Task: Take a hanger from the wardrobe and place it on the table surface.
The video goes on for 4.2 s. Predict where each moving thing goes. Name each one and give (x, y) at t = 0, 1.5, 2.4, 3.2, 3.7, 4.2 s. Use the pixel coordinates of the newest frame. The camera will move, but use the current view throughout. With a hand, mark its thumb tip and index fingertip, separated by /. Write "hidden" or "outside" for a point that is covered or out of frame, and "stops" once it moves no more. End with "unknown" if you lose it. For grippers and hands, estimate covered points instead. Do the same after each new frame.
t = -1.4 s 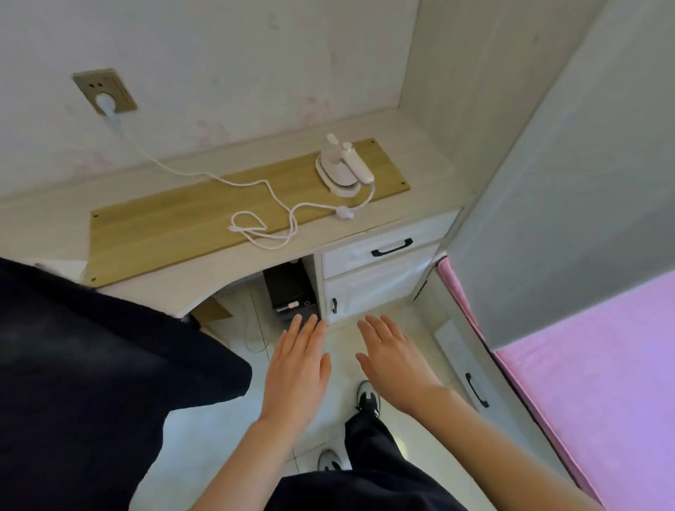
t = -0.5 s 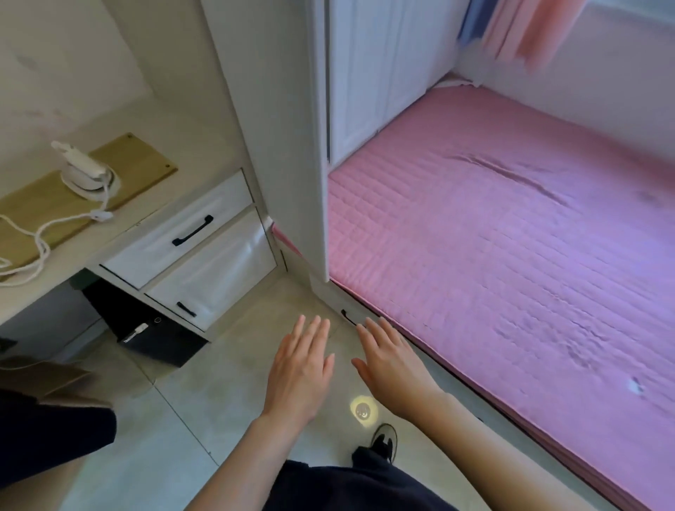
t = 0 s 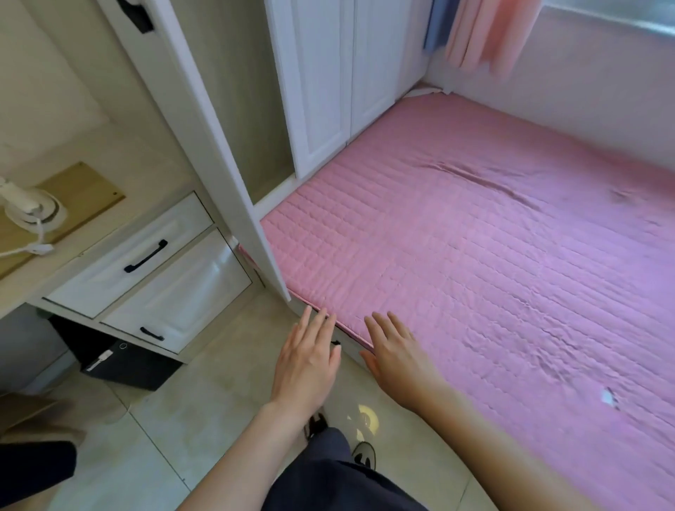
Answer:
left hand: (338, 343)/(331, 312) (256, 104)/(240, 89) outside outside outside outside
right hand: (364, 355)/(374, 325) (279, 86)/(271, 68) outside outside outside outside

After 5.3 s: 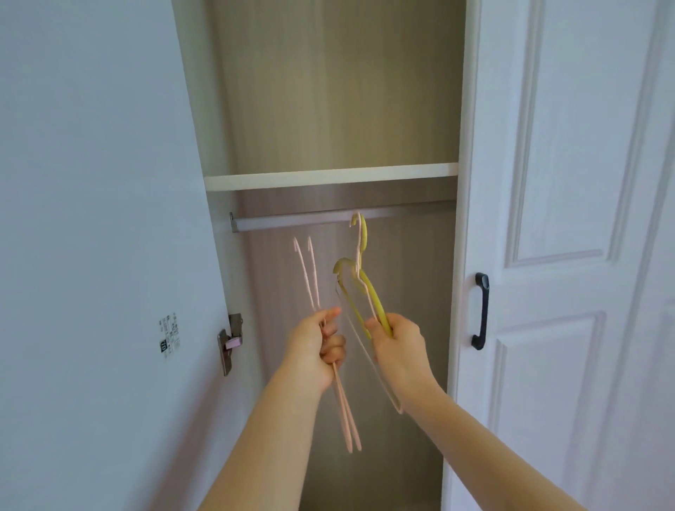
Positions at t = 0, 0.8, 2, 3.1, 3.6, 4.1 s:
bunch of yellow and pink hangers: (356, 316) outside outside hidden hidden hidden
left hand: (333, 319)/(341, 315) outside unknown
right hand: (373, 318)/(374, 339) outside unknown

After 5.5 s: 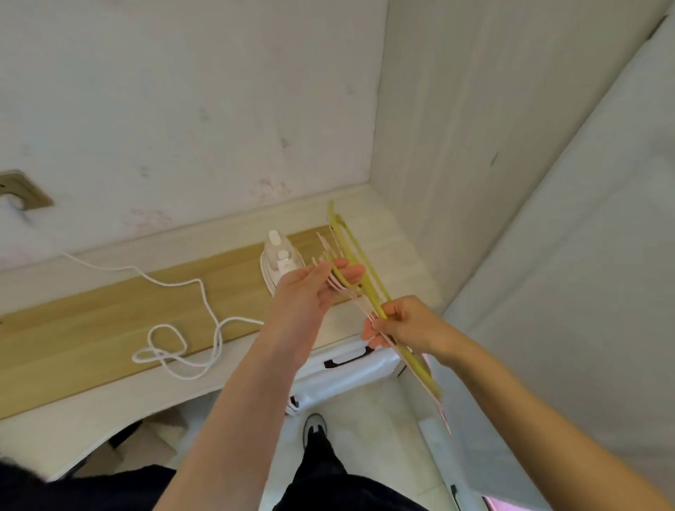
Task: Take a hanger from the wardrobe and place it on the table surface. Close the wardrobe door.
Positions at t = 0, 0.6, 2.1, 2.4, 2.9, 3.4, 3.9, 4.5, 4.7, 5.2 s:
bunch of yellow and pink hangers: (371, 300) (367, 242) (375, 240) (374, 238) (378, 246) stops
white wardrobe door with black handle: (580, 274) (580, 274) (580, 274) (580, 274) (580, 274) (580, 274) (580, 274) outside outside outside
left hand: (326, 263)/(349, 265) (322, 238)/(328, 234) (325, 253)/(319, 257) (331, 260)/(322, 257) (338, 268)/(328, 253) (367, 309)/(373, 292) (456, 359)/(469, 337) outside outside outside
right hand: (373, 324)/(367, 331) (375, 264)/(379, 272) (372, 265)/(374, 263) (380, 261)/(377, 259) (390, 268)/(390, 261) (421, 316)/(429, 294) (548, 409)/(563, 382) outside outside outside

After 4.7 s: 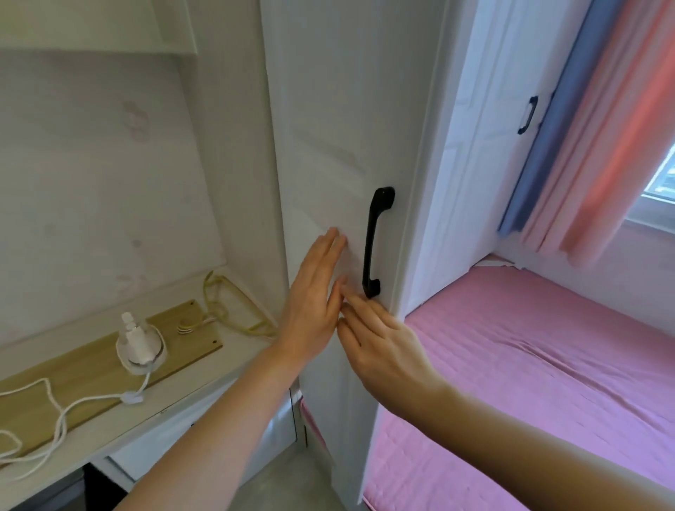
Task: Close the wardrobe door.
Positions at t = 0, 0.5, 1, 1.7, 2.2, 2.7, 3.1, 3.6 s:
white wardrobe door with black handle: (343, 200) (352, 197) (357, 188) (355, 182) (338, 178) (313, 174) (303, 173) (291, 177)
left hand: (341, 273)/(341, 237) (418, 232)/(397, 192) (454, 225)/(421, 179) (462, 212)/(447, 170) (422, 197)/(428, 170) (395, 186)/(407, 163) (377, 185)/(386, 162) (370, 181)/(378, 159)
right hand: (356, 335)/(350, 315) (408, 306)/(401, 306) (458, 288)/(449, 275) (453, 229)/(477, 206) (426, 211)/(459, 184) (403, 195)/(433, 166) (390, 200)/(415, 172) (366, 199)/(389, 177)

